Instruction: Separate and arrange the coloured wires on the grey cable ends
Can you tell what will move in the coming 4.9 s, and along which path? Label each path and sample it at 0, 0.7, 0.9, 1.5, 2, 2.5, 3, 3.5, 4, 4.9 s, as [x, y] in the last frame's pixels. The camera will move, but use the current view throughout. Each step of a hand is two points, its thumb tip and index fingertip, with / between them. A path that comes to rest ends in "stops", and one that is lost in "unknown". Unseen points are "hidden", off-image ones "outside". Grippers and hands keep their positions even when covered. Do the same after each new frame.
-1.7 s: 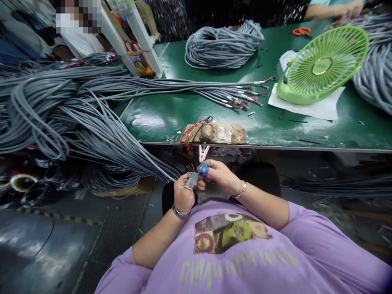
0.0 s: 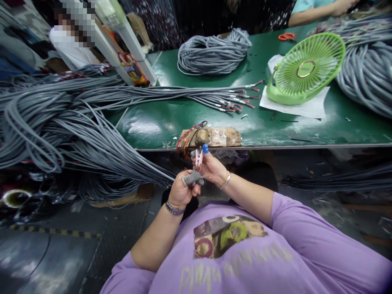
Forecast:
right hand: [203, 142]/[194, 154] [208, 143]/[194, 156] [203, 144]/[194, 157] [204, 144]/[194, 156] [205, 152]/[202, 161] [202, 146]/[194, 155] [205, 145]/[194, 156] [204, 149]/[197, 159] [203, 147]/[196, 155] [203, 144]/[195, 155]

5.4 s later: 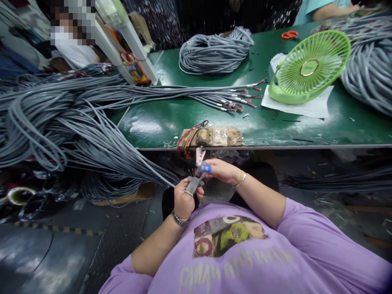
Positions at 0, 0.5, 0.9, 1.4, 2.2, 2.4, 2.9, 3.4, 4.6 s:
left hand: [196, 180]/[201, 186] [207, 182]/[207, 191] [206, 179]/[209, 188] [195, 177]/[203, 185] [193, 178]/[199, 183] [195, 178]/[203, 183] [200, 174]/[205, 180] [198, 176]/[205, 182] [196, 177]/[201, 182]
right hand: [201, 168]/[201, 172] [202, 174]/[201, 175] [202, 175]/[205, 175] [198, 174]/[202, 174] [202, 168]/[204, 172] [210, 152]/[203, 163] [205, 144]/[195, 156] stops

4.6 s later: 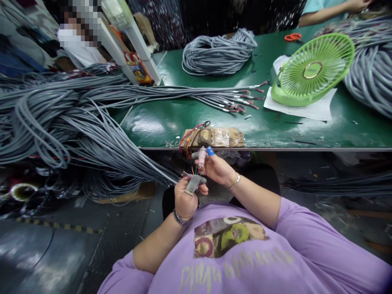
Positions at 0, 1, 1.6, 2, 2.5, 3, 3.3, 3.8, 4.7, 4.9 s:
grey cable with coloured wire ends: [195, 176] [194, 176] [197, 171] [194, 174] [179, 180] [186, 192] stops
bunch of grey cables with coloured wire ends: [210, 95] [210, 95] [210, 95] [210, 95] [210, 95] [210, 95] [210, 95] [208, 95] [189, 120] [205, 142]
left hand: [197, 177]/[203, 182] [196, 179]/[201, 182] [198, 173]/[199, 174] [195, 177]/[198, 177] [188, 184]/[192, 184] [186, 121]/[188, 119] [198, 94]/[198, 87] [197, 98]/[200, 93] [170, 130]/[170, 131] [174, 144]/[176, 142]
right hand: [207, 147]/[196, 157] [210, 144]/[198, 155] [204, 146]/[197, 154] [212, 147]/[204, 158] [235, 142]/[229, 145] [234, 120]/[232, 123] [235, 117]/[232, 119] [236, 116]/[234, 119] [238, 117]/[236, 119] [239, 116]/[238, 120]

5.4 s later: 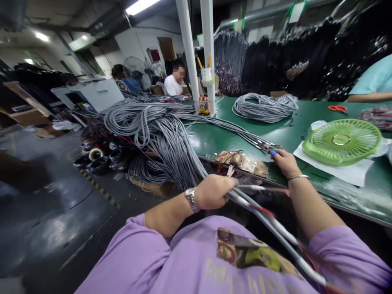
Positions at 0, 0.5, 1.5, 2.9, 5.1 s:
bunch of grey cables with coloured wire ends: [248, 201] [189, 182] [181, 191] [203, 189] [220, 186]
left hand: [233, 196]/[236, 191] [199, 187]/[204, 194] [184, 203]/[187, 212] [208, 201]/[201, 205] [226, 200]/[222, 203]
right hand: [270, 153]/[270, 157] [270, 153]/[270, 156] [218, 182]/[210, 179] [202, 193]/[201, 189] [217, 196]/[215, 182]

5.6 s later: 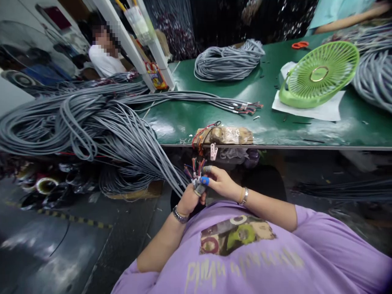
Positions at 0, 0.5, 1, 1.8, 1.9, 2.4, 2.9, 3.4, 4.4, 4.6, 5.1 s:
bunch of grey cables with coloured wire ends: [196, 182] [191, 184] [197, 181] [200, 179] [200, 178] [203, 177] [195, 178] [195, 179] [200, 168] stops
left hand: [206, 181]/[204, 196] [200, 179]/[205, 184] [207, 176]/[210, 180] [214, 176]/[214, 183] [213, 174]/[213, 183] [218, 179]/[215, 183] [210, 173]/[208, 179] [210, 175]/[209, 180] [214, 169]/[213, 175] stops
right hand: [201, 179]/[201, 175] [206, 176]/[206, 177] [211, 184]/[209, 184] [210, 171]/[213, 173] [212, 171]/[213, 171] [208, 174]/[212, 174] [209, 170]/[213, 172] [208, 172]/[211, 173] [219, 145]/[213, 157] [219, 141]/[210, 153] [220, 141]/[209, 152]

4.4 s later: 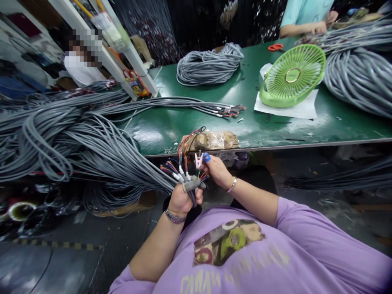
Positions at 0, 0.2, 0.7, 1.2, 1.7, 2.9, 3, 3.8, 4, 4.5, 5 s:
right hand: [203, 154]/[199, 165] [203, 149]/[195, 162] [205, 148]/[195, 160] [202, 152]/[197, 162] [203, 148]/[195, 160] stops

